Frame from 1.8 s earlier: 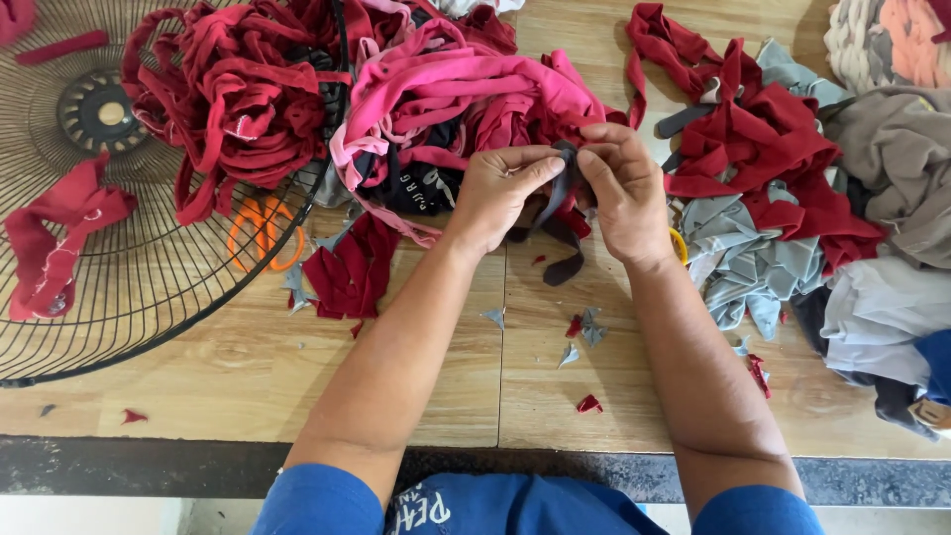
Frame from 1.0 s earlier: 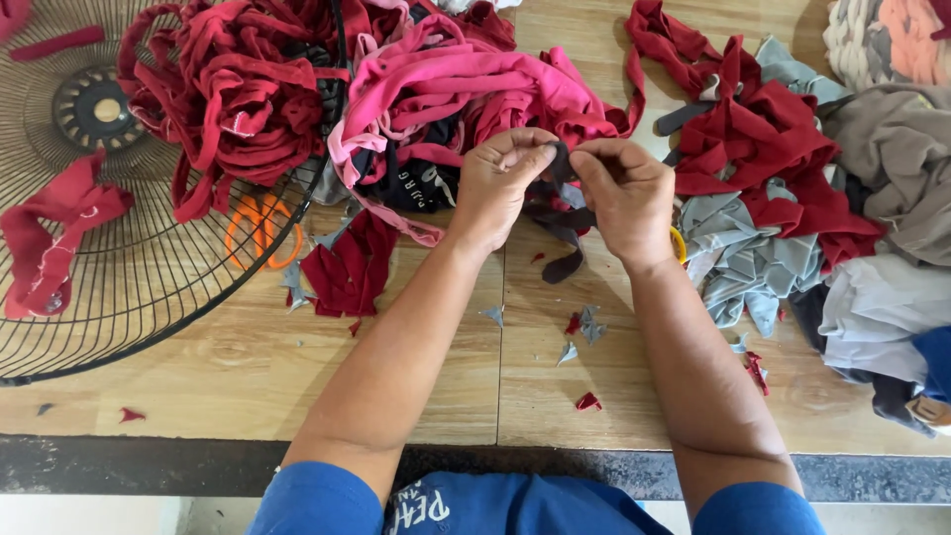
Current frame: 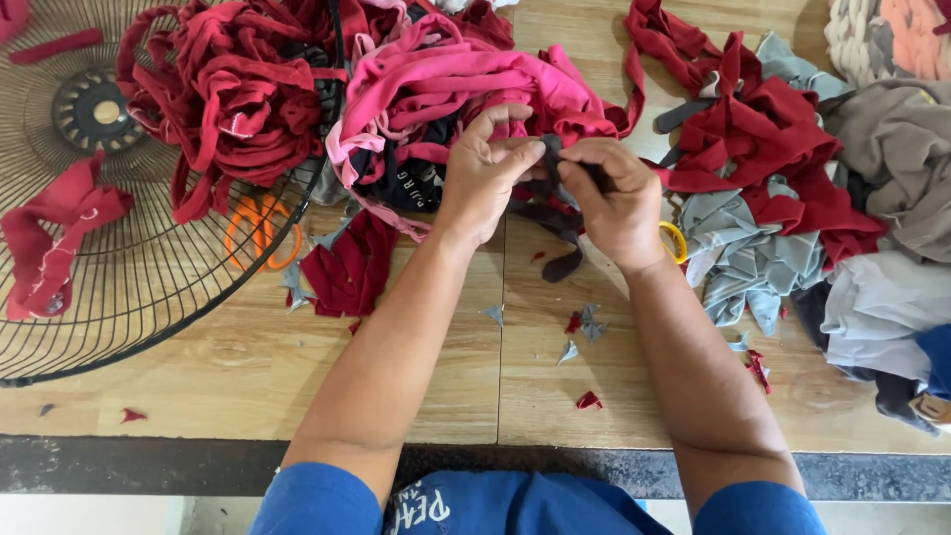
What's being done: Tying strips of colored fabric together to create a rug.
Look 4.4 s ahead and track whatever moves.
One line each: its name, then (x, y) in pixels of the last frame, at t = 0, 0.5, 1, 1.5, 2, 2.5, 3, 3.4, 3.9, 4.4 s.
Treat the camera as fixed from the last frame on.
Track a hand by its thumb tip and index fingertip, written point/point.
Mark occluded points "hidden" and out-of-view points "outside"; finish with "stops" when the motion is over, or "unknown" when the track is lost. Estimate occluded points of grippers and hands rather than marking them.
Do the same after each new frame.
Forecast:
dark gray fabric strip: (557, 190) (564, 201) (569, 209) (566, 212) (568, 213) (571, 211) (568, 206) (582, 195) stops
left hand: (543, 145)/(530, 112) (558, 163)/(551, 119) (568, 163)/(560, 144) (554, 181)/(557, 138) (557, 173)/(557, 142) (564, 178)/(574, 162) (560, 162)/(566, 160) (552, 150)/(563, 146) (561, 164)/(573, 140) (552, 160)/(559, 158)
right hand: (566, 162)/(566, 152) (569, 167)/(577, 158) (580, 165)/(580, 157) (567, 189)/(570, 179) (568, 184)/(572, 174) (579, 183)/(583, 171) (578, 184)/(580, 176) (598, 156)/(581, 133) (585, 176)/(575, 149) (609, 153)/(585, 147)

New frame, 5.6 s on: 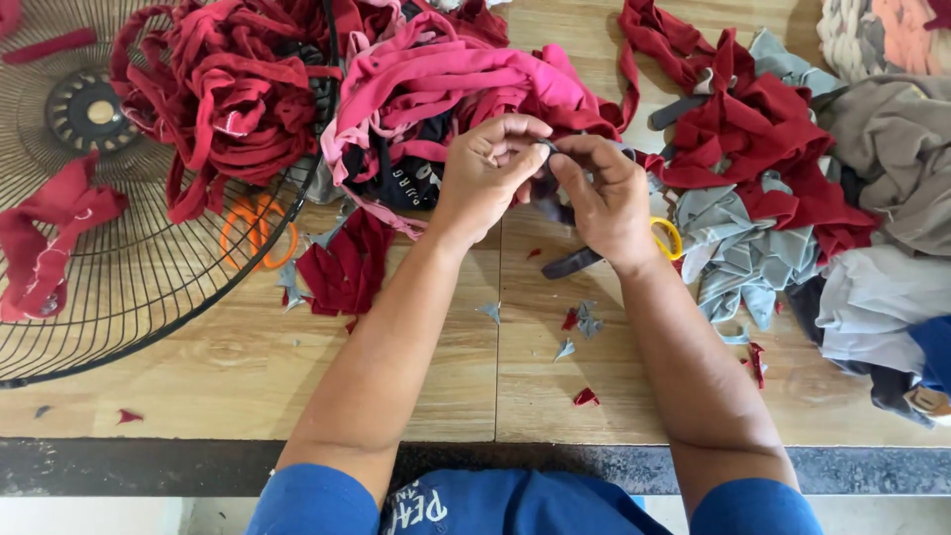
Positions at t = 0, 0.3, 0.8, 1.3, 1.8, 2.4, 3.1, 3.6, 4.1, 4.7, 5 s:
dark gray fabric strip: (554, 198) (559, 200) (576, 181) (530, 155) (519, 155) (554, 135) (567, 159) (552, 189) (586, 160) (595, 152) (590, 162)
left hand: (542, 153)/(547, 132) (554, 152)/(557, 149) (461, 98)/(474, 88) (344, 69)/(349, 62) (379, 71)/(372, 57) (372, 100)/(374, 106) (468, 102)/(471, 106) (527, 124)/(513, 124) (472, 114)/(457, 113) (471, 118)/(456, 125) (483, 122)/(468, 130)
right hand: (559, 165)/(557, 150) (567, 158)/(564, 157) (613, 150)/(616, 145) (584, 173)/(597, 153) (539, 203)/(555, 173) (641, 128)/(631, 129) (620, 176)/(606, 147) (582, 198)/(554, 188) (722, 137)/(714, 124) (752, 110)/(733, 101) (726, 121)/(719, 106)

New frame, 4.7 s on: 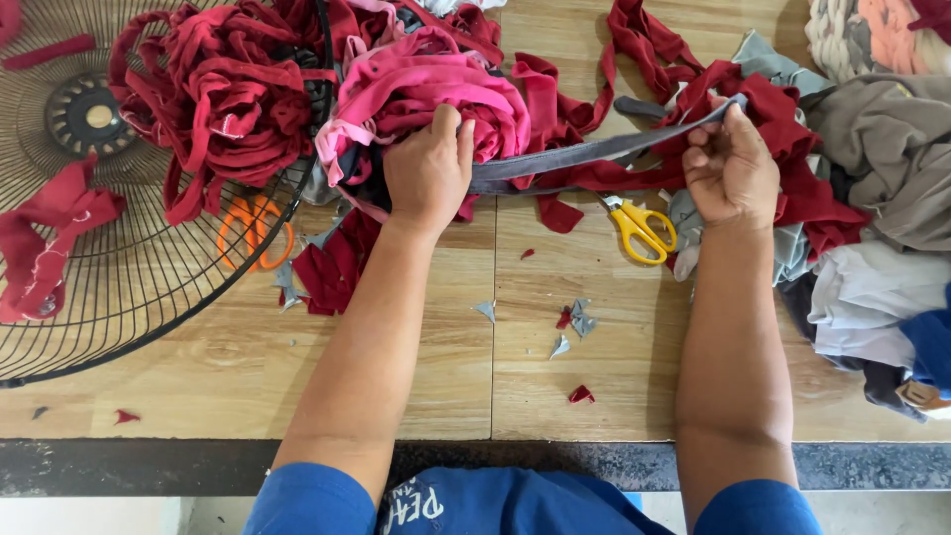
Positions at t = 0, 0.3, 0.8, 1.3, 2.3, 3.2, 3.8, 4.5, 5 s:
dark gray fabric strip: (587, 153) (583, 163) (593, 154) (558, 170) (539, 185) (536, 185) (531, 183) (534, 189) (545, 179)
left hand: (464, 121)/(450, 128) (476, 124)/(462, 132) (564, 159)/(562, 143) (562, 148)/(546, 144) (529, 144)/(527, 141) (529, 156)/(531, 145) (534, 163)/(536, 152) (539, 176)/(542, 155) (541, 182)/(547, 155)
right hand: (740, 109)/(721, 101) (715, 121)/(708, 106) (626, 136)/(642, 101) (588, 148)/(587, 128) (506, 263)/(500, 255) (572, 161)/(567, 152) (551, 166)/(549, 156) (555, 176)/(555, 168) (559, 171)/(556, 159)

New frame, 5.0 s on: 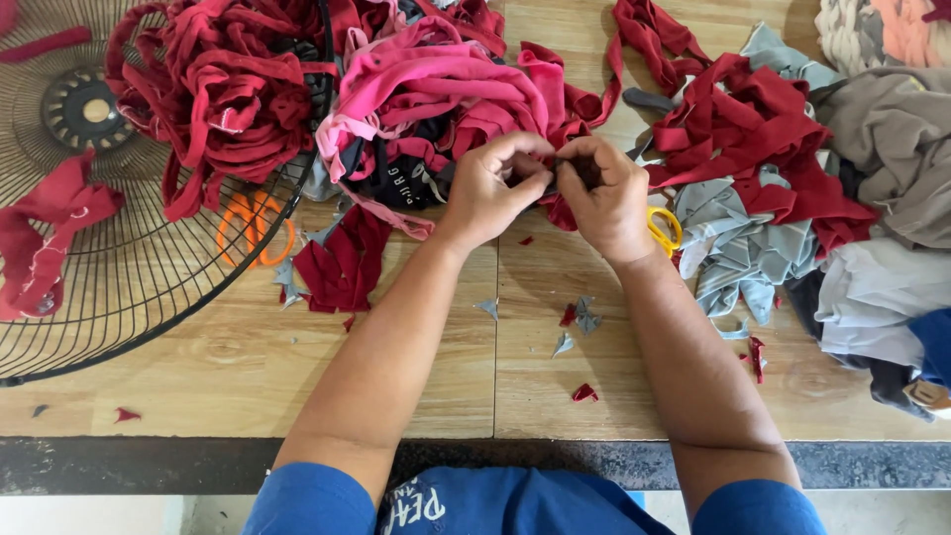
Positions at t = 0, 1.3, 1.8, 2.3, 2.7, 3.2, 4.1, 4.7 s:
dark gray fabric strip: (550, 175) (618, 127) (603, 163) (617, 164) (591, 121) (586, 158) (576, 161) (591, 153)
left hand: (546, 178)/(552, 151) (444, 83)/(464, 97) (578, 174)/(565, 125) (586, 186)/(594, 203) (471, 115)/(482, 135) (572, 157)/(571, 144) (563, 157)/(565, 142) (541, 154)/(553, 139)
right hand: (564, 168)/(561, 155) (716, 115)/(717, 114) (647, 120)/(650, 119) (665, 122)/(655, 125) (730, 104)/(723, 106) (596, 149)/(603, 145) (594, 152)/(599, 144) (646, 129)/(644, 127)

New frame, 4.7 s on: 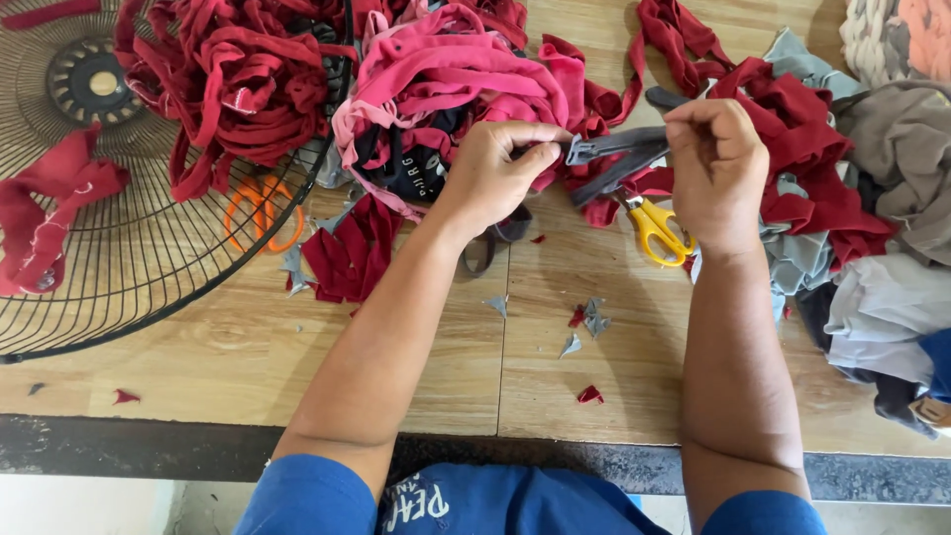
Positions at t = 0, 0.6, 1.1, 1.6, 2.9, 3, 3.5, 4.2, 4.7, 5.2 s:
dark gray fabric strip: (606, 152) (587, 174) (592, 174) (603, 172) (597, 177) (597, 176) (596, 163) (591, 168) (596, 176) (593, 176)
left hand: (555, 151)/(568, 136) (582, 170)/(580, 168) (590, 168)/(585, 161) (590, 173)/(594, 161) (580, 168)/(586, 162) (577, 168)/(581, 162) (567, 165)/(566, 153) (578, 153)/(583, 145) (588, 166)/(595, 146) (589, 153)/(588, 147)
right hand: (663, 129)/(661, 127) (598, 152)/(601, 157) (609, 148)/(608, 150) (633, 137)/(622, 147) (622, 143)/(620, 151) (623, 145)/(627, 137) (655, 134)/(656, 123) (589, 157)/(606, 156) (611, 155)/(612, 157) (621, 159)/(618, 151)

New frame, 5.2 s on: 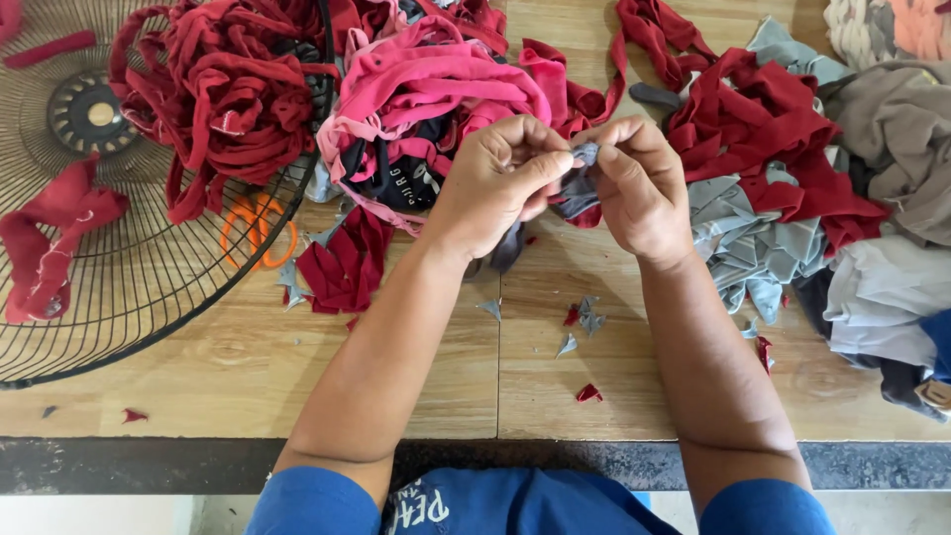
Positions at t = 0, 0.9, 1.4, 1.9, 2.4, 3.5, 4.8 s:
dark gray fabric strip: (576, 175) (593, 202) (597, 207) (596, 209) (614, 194) (604, 175) (381, 25)
left hand: (571, 153)/(570, 148) (579, 213)/(586, 197) (571, 230)/(589, 210) (562, 231)/(583, 192) (607, 190)/(590, 224) (493, 125)/(466, 164) (427, 26)/outside
right hand: (604, 157)/(600, 149) (587, 151)/(618, 185) (610, 136)/(647, 176) (620, 137)/(644, 183) (636, 121)/(618, 132) (789, 108)/(778, 100) (611, 137)/(625, 96)

